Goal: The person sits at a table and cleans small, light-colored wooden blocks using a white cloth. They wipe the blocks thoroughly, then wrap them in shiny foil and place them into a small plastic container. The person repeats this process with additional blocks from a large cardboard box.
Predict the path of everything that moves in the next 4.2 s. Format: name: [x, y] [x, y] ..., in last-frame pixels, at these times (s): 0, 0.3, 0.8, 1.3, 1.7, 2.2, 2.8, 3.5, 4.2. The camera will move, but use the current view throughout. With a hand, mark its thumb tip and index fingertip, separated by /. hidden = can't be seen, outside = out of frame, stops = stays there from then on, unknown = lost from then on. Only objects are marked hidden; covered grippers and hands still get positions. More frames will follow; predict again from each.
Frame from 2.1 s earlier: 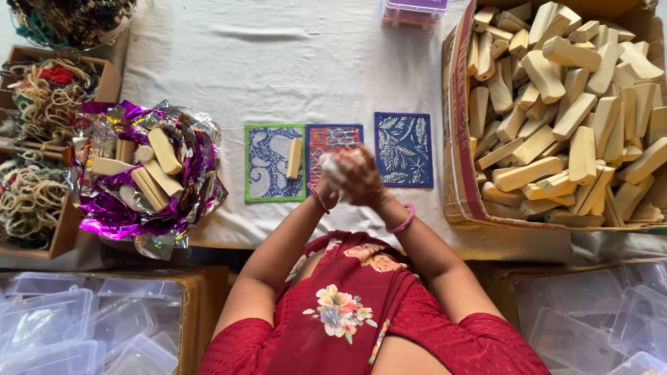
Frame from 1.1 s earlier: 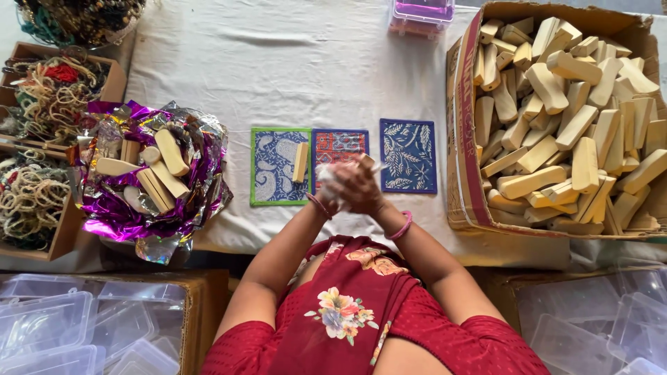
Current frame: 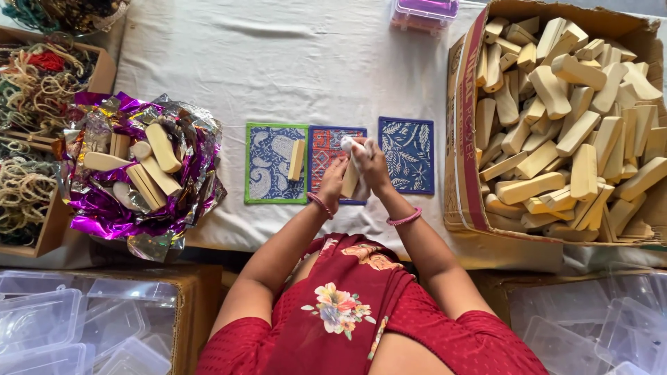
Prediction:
white cloth: [352, 146] [363, 164] [359, 174] [337, 163] [348, 140] [372, 150] [351, 144] [347, 152] [357, 143]
light wooden block: [296, 159] [321, 157] [355, 154] [347, 136] [347, 161] [368, 145] [338, 129] [370, 125] [335, 153]
light wooden block: [350, 179] [357, 188] hidden hidden hidden hidden hidden hidden [340, 164]
left hand: [347, 159]/[355, 156] [328, 161]/[315, 144] [350, 158]/[351, 148] [333, 144]/[347, 140] [341, 145]/[353, 135] [361, 152]/[360, 134] [333, 136]/[331, 124] [348, 142]/[365, 143] [339, 174]/[316, 138]
right hand: [350, 153]/[352, 141] [353, 166]/[356, 156] [366, 148]/[361, 147] [346, 170]/[344, 147] [349, 149]/[350, 127] [372, 129]/[367, 132] [346, 158]/[353, 146] [355, 156]/[369, 136] [353, 163]/[352, 143]

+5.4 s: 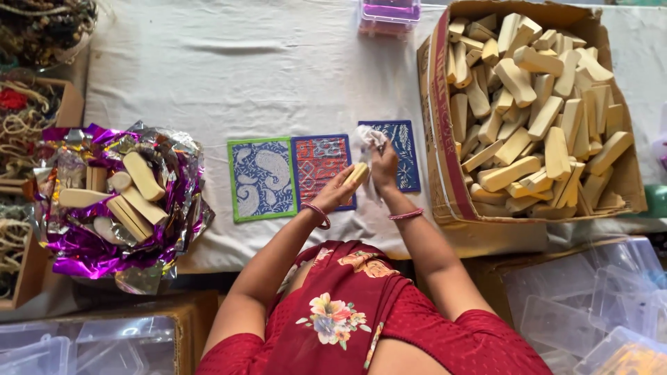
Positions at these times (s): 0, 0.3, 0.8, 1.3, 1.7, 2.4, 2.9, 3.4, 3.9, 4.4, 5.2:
white cloth: [368, 144] [327, 153] [355, 153] [343, 158] [346, 165] [342, 145] [343, 149] [351, 176] [335, 141] [370, 171] [392, 139]
light wooden block: [356, 174] [349, 165] [334, 149] [338, 186] [337, 182] [335, 177] [333, 181] [330, 173] [328, 173] [324, 148] [320, 162]
light wooden block: [361, 177] [352, 170] [336, 156] hidden hidden hidden [337, 184] [334, 181] hidden hidden [326, 170]
left hand: [353, 183]/[353, 162] [334, 179]/[321, 142] [323, 155]/[311, 137] [332, 154]/[342, 141] [344, 155]/[356, 154] [332, 159]/[344, 156] [332, 159]/[344, 156] [327, 159]/[329, 158] [321, 145]/[337, 139] [328, 157]/[320, 135] [310, 188]/[308, 163]
right hand: [370, 144]/[370, 137] [345, 170]/[337, 160] [366, 161]/[361, 146] [342, 150]/[344, 127] [355, 145]/[354, 136] [339, 158]/[339, 147] [347, 147]/[345, 146] [339, 160]/[342, 147] [333, 159]/[336, 138] [375, 161]/[371, 156] [338, 170]/[334, 153]

